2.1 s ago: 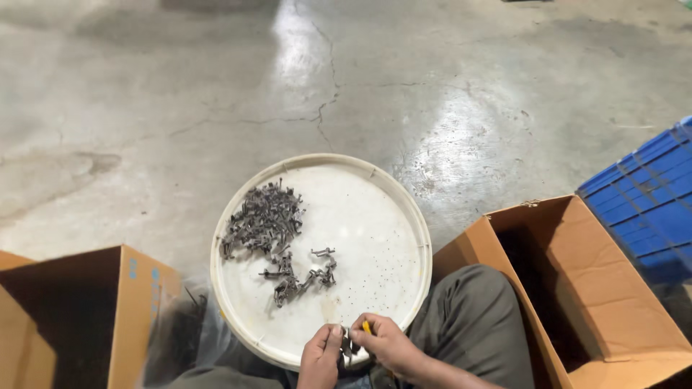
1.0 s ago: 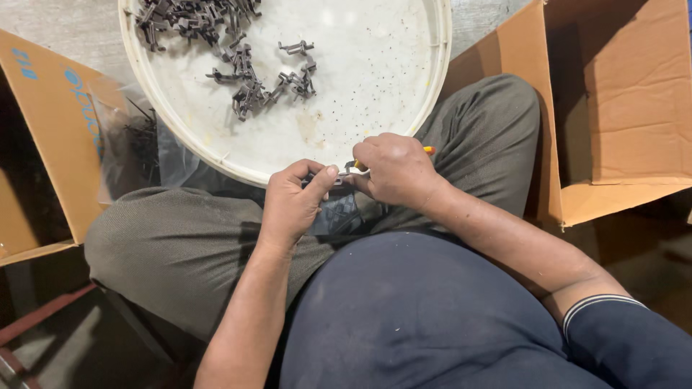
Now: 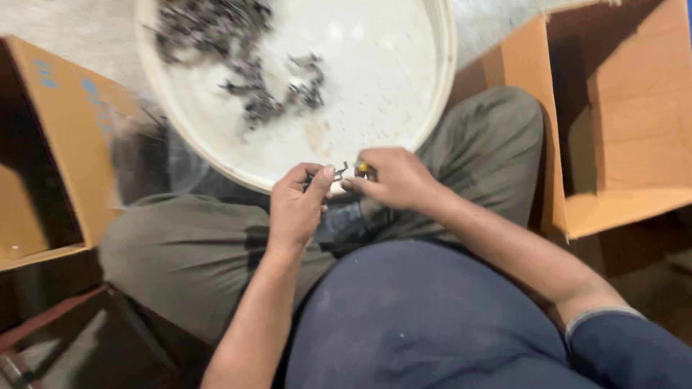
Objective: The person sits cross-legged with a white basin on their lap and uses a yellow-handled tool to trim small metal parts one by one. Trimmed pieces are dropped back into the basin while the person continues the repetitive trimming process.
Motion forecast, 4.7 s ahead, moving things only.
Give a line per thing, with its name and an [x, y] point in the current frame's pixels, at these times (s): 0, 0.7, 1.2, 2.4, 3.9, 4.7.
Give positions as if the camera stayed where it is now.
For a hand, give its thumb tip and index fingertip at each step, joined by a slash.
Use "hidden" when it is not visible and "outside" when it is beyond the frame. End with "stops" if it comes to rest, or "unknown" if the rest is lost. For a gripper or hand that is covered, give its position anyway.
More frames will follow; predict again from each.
yellow-handled trimming knife: [365, 169] [354, 170] [345, 179] [349, 185] [351, 188] [351, 192]
bunch of small dark metal clips: [331, 176] [327, 188] [320, 191] [324, 196] [331, 205] [334, 208]
left hand: [331, 171]/[333, 179] [325, 168]/[330, 167] [317, 164]/[325, 171] [324, 167]/[329, 177] [325, 179]/[328, 181] [327, 184]/[330, 185]
right hand: [352, 185]/[363, 179] [332, 172]/[334, 175] [327, 209]/[351, 181] [329, 214]/[359, 190] [337, 230]/[362, 194] [337, 233]/[361, 198]

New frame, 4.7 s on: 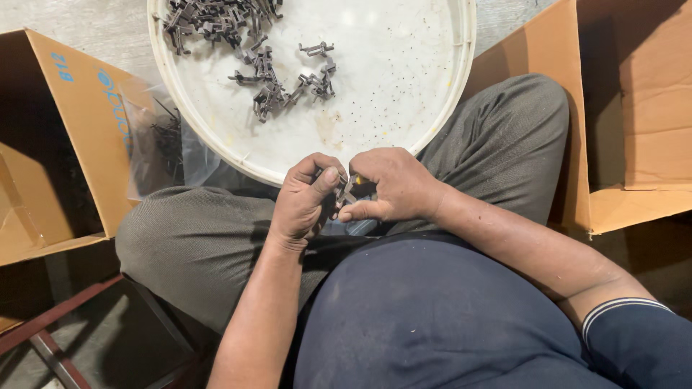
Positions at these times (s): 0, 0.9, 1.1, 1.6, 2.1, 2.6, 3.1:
yellow-handled trimming knife: [358, 179] [362, 155] [364, 164] [369, 171] [369, 171] [372, 168] [366, 172]
bunch of small dark metal clips: [339, 196] [334, 167] [340, 169] [344, 178] stops
left hand: [333, 171]/[336, 172] [333, 161]/[344, 169] [335, 165]/[346, 176] [344, 172]/[348, 187] stops
right hand: [342, 222]/[368, 185] [334, 182]/[355, 160] [337, 188]/[370, 168] [339, 198]/[375, 176] stops

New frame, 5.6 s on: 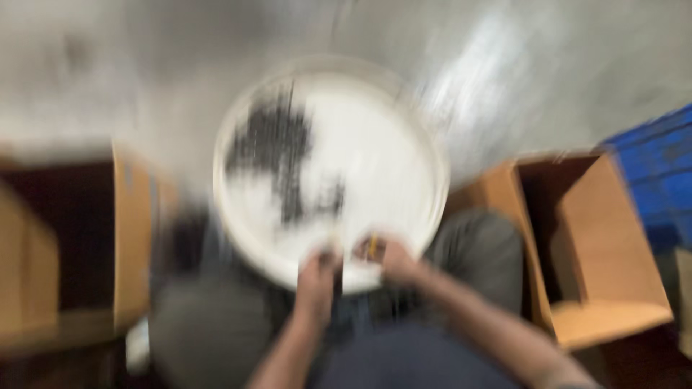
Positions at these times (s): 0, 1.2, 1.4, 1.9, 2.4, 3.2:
bunch of small dark metal clips: [333, 270] [311, 276] [315, 281] [333, 287] [332, 295] hidden
small dark metal clip: hidden [339, 225] [340, 237] [344, 262] [349, 272] hidden
left hand: [336, 257]/[338, 257] [311, 261]/[304, 248] [319, 259]/[317, 249] [340, 257]/[344, 258] [346, 280]/[344, 272] [316, 252]/[321, 261]
right hand: [358, 263]/[359, 258] [348, 227]/[351, 229] [351, 242]/[353, 242] [359, 267]/[356, 252] [363, 273]/[358, 268] [374, 271]/[364, 259]

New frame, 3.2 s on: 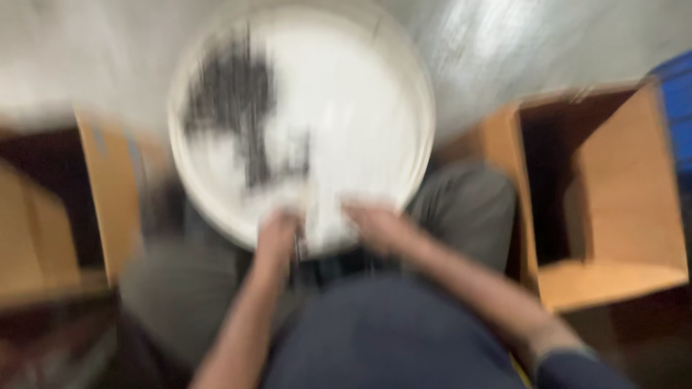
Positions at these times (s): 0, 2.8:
right hand: [354, 238]/[344, 226] [343, 223]/[343, 213]

